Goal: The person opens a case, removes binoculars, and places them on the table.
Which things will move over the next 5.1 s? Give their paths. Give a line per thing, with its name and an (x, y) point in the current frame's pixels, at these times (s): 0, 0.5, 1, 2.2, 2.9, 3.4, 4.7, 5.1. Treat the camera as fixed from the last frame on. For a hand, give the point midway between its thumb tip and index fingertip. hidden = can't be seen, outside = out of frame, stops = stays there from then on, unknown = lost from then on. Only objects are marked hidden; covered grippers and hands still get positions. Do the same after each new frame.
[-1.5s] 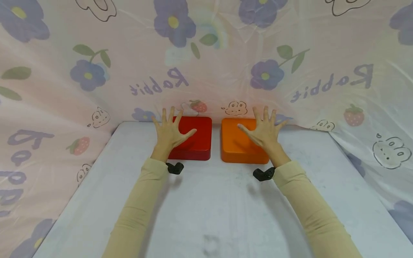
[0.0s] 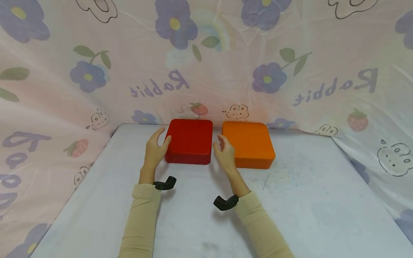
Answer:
left hand: (168, 131) (167, 136) stops

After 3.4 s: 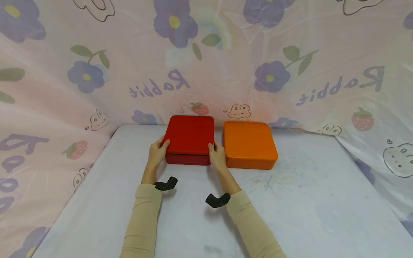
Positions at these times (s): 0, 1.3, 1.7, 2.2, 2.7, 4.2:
red square lid: (189, 134) (189, 134) (187, 135) (184, 142) (176, 153) (156, 171)
right hand: (213, 141) (215, 139) (214, 141) (211, 147) (205, 160) (184, 178)

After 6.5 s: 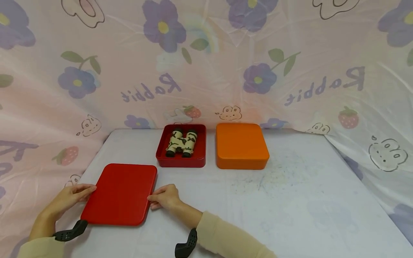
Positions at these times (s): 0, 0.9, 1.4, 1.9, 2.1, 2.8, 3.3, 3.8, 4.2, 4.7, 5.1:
left hand: (93, 190) (89, 192) (89, 194) (90, 195) (90, 195) (90, 194) (88, 189) (97, 180) (108, 172) (125, 162) (138, 158)
right hand: (148, 199) (143, 201) (143, 202) (143, 202) (143, 203) (143, 202) (144, 199) (146, 193) (150, 186) (157, 174) (167, 167)

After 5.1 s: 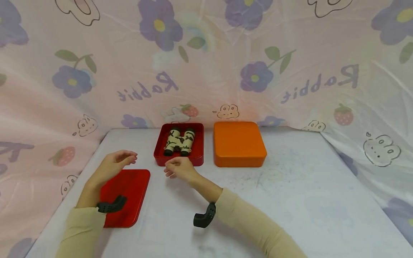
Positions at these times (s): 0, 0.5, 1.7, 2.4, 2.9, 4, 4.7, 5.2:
left hand: (135, 157) (147, 147) (167, 135) (168, 130) (166, 131) (170, 134) stops
right hand: (165, 166) (177, 153) (193, 138) (193, 135) (195, 133) (193, 136) unknown

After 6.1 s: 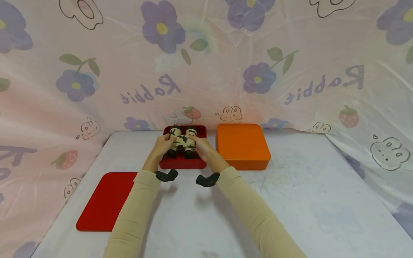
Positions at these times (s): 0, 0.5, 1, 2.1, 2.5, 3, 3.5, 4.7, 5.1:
camouflage binoculars: (182, 143) (182, 139) (182, 137) (179, 144) (179, 146) (180, 150) (179, 155) (179, 170) (179, 173)
left hand: (173, 135) (172, 133) (171, 132) (167, 140) (166, 142) (166, 146) (165, 150) (165, 163) (165, 166)
right hand: (191, 136) (190, 136) (194, 135) (195, 143) (195, 144) (196, 148) (196, 154) (196, 168) (196, 171)

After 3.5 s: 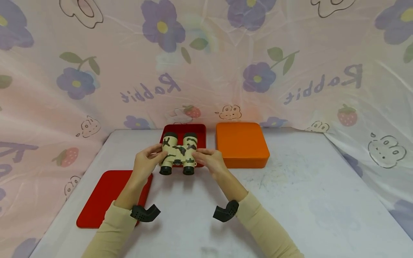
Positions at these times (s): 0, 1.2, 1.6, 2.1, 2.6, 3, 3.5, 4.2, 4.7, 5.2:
camouflage binoculars: (179, 153) (179, 167) (179, 171) (179, 176) (178, 182) (178, 186) (177, 191) (177, 194) stops
left hand: (165, 148) (165, 161) (165, 164) (166, 168) (165, 174) (165, 178) (165, 183) (165, 187) stops
right hand: (195, 152) (195, 166) (195, 169) (195, 175) (194, 181) (194, 185) (193, 189) (193, 192) stops

